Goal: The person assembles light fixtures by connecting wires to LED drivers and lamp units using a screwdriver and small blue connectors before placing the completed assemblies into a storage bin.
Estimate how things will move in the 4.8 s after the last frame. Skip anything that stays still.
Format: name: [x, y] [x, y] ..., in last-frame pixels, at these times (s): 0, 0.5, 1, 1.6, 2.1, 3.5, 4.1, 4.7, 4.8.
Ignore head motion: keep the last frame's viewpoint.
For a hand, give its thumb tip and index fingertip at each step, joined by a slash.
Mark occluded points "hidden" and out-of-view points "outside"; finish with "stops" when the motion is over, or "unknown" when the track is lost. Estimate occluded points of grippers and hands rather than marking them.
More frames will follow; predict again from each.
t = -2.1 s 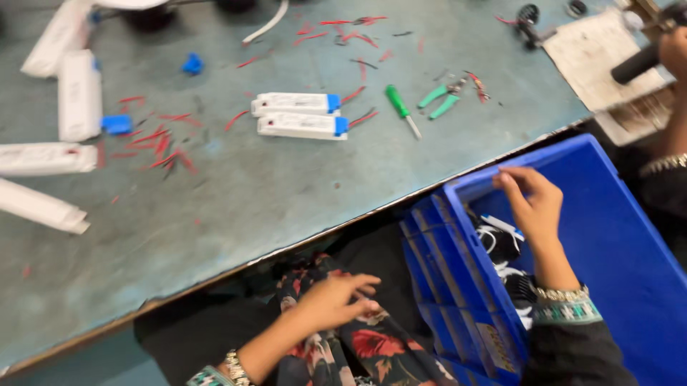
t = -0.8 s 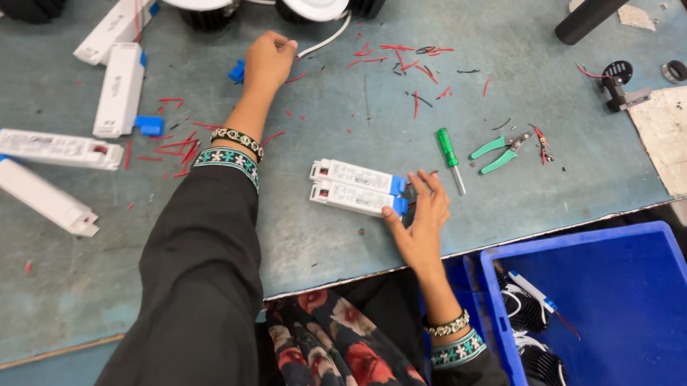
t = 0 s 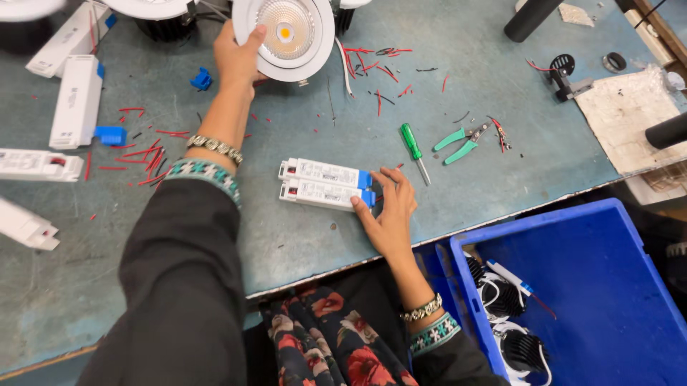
round white downlight with cable: [283, 34] [83, 139] [152, 233] [100, 197] [74, 199] stops
left hand: [260, 27]/[252, 23] [66, 167]/[104, 152] [144, 275]/[171, 247] [135, 232]/[116, 222] [248, 240]/[244, 217] [259, 210]/[259, 203] [260, 221]/[256, 212] stops
right hand: [354, 201]/[374, 174] [347, 216]/[363, 188] [228, 274]/[221, 255] [278, 225]/[267, 219] [283, 220]/[275, 210] [297, 201]/[297, 197] [284, 218]/[284, 219] [266, 216]/[267, 213] [269, 215]/[272, 216]

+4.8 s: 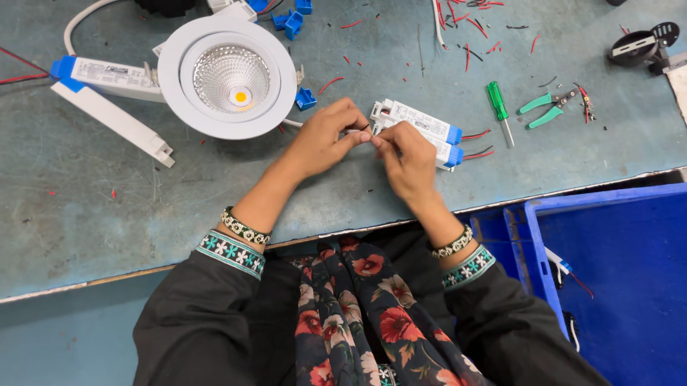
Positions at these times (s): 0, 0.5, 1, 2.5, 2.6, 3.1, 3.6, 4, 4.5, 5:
white LED driver with blue end: [425, 146] [425, 146] [425, 146] [425, 146] [425, 146] [425, 146] [425, 146] [425, 146] [409, 148] [411, 138]
left hand: [368, 140]/[362, 133] [368, 136]/[362, 130] [370, 142]/[366, 134] [365, 151]/[362, 141] [366, 151]/[362, 141] [364, 152]/[359, 146] [365, 162]/[365, 153] [351, 135]/[347, 133] [344, 136]/[343, 143] [357, 145]/[352, 136]
right hand: [374, 139]/[378, 139] [379, 151]/[386, 144] [374, 148]/[375, 153] [384, 148]/[377, 159] [386, 148]/[377, 162] [380, 150]/[379, 142] [373, 162]/[364, 170] [378, 176]/[371, 188] [366, 144]/[370, 118] [376, 132]/[375, 142]

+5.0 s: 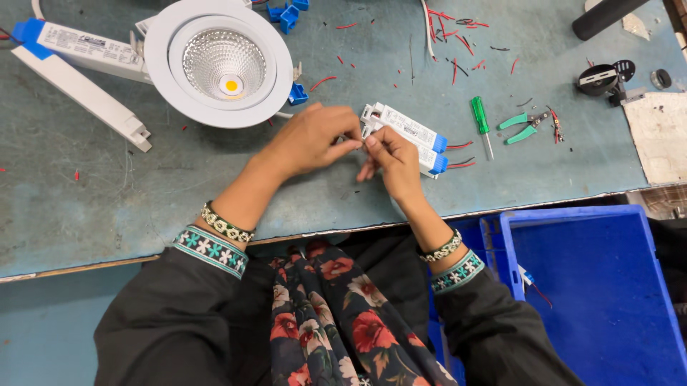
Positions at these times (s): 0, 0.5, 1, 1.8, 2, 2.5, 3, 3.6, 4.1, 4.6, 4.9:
white LED driver with blue end: [408, 149] [408, 149] [408, 149] [408, 149] [408, 149] [408, 149] [408, 149] [408, 149] [401, 145] [382, 161] [380, 166]
left hand: [356, 148]/[351, 139] [360, 144]/[354, 139] [361, 138]/[355, 130] [365, 139]/[359, 131] [364, 133]/[364, 126] [365, 136]/[360, 126] [363, 130]/[357, 124] [363, 135]/[358, 129] [358, 133]/[353, 129] [354, 142]/[349, 137] [359, 148]/[352, 144]
right hand: [372, 137]/[371, 147] [383, 149]/[386, 147] [379, 153]/[379, 150] [377, 133]/[380, 137] [385, 136]/[381, 149] [378, 129]/[380, 124] [389, 131]/[384, 151] [378, 130]/[383, 127] [413, 148]/[415, 137] [390, 170]/[394, 155] [486, 117]/[499, 102]

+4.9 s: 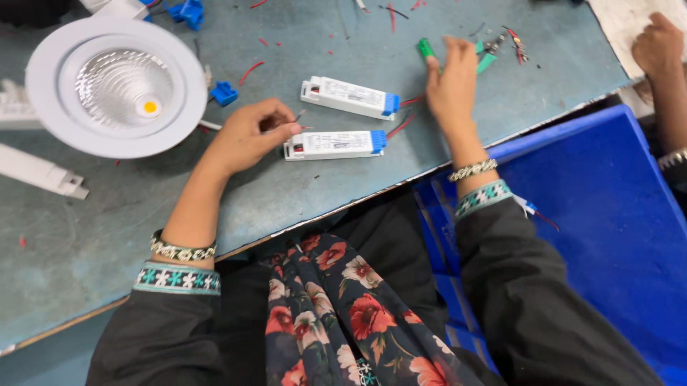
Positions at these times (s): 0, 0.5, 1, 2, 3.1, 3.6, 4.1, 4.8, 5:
green-handled screwdriver: [430, 59] [457, 46] [332, 100] [324, 116] [315, 124] [316, 128] [318, 126] [329, 107] [327, 109]
left hand: [297, 131]/[291, 128] [276, 144]/[270, 137] [271, 150]/[264, 149] [279, 150]/[267, 149] [280, 149]/[269, 145] [285, 151]/[273, 146] [283, 148]/[273, 144] [276, 145]/[267, 141] [275, 144]/[268, 137]
right hand: [430, 64]/[440, 44] [448, 59]/[457, 41] [325, 106]/[362, 66] [311, 123]/[350, 93] [302, 126]/[329, 103] [300, 131]/[323, 111] [301, 130]/[328, 112] [314, 110]/[352, 82] [313, 112]/[349, 84]

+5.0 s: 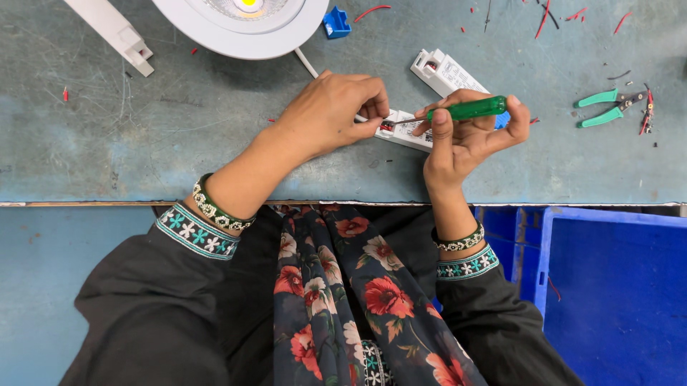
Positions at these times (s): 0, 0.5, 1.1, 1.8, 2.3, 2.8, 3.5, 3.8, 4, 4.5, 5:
white LED driver with blue end: [425, 133] [424, 130] [424, 133] [431, 136] [424, 119] [427, 124] [427, 124] [427, 124] [427, 124] [419, 128] [417, 125]
green-handled screwdriver: [455, 112] [449, 116] [447, 119] [445, 129] [477, 88] [519, 73] [516, 103] stops
small blue connector cap: [336, 23] [336, 23] [336, 23] [336, 23] [336, 23] [370, 69] [413, 127] [420, 136] [402, 126] [394, 126] [388, 119]
left hand: [378, 122]/[375, 110] [372, 126]/[374, 116] [378, 124]/[379, 115] [384, 118]/[402, 90] [372, 105]/[372, 91] [353, 39]/[365, 8] [403, 133]/[402, 115] [408, 154]/[421, 130] [377, 137]/[389, 102] [359, 133]/[363, 107] [358, 133]/[362, 110]
right hand: [440, 108]/[503, 100] [428, 112]/[492, 107] [427, 115]/[489, 112] [421, 119]/[485, 126] [471, 83]/[536, 69] [518, 87]/[533, 47] [412, 145]/[430, 114] [416, 151]/[439, 116] [406, 144]/[418, 109] [394, 143]/[393, 110] [386, 137]/[386, 103]

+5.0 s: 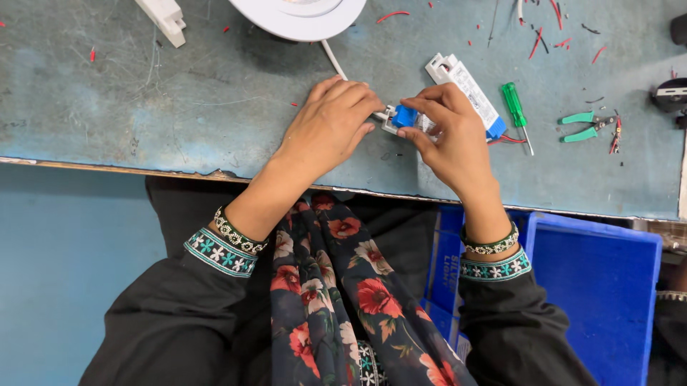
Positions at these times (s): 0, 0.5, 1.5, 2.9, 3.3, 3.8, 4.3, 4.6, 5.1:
small blue connector cap: [405, 116] [400, 121] [390, 90] [615, 123] [612, 118] [606, 123] [607, 114] [611, 104] [624, 102]
left hand: [371, 130]/[378, 107] [392, 136]/[407, 99] [392, 97]/[400, 85] [385, 132]/[383, 121] [381, 141]/[380, 132] [385, 105]/[386, 91] outside outside outside
right hand: [399, 135]/[402, 102] [401, 148]/[420, 102] [424, 151]/[441, 125] [584, 112]/[605, 114] [579, 110]/[613, 112] [573, 118]/[617, 127] [581, 106]/[614, 109] [574, 98]/[604, 98] [591, 93]/[631, 99]

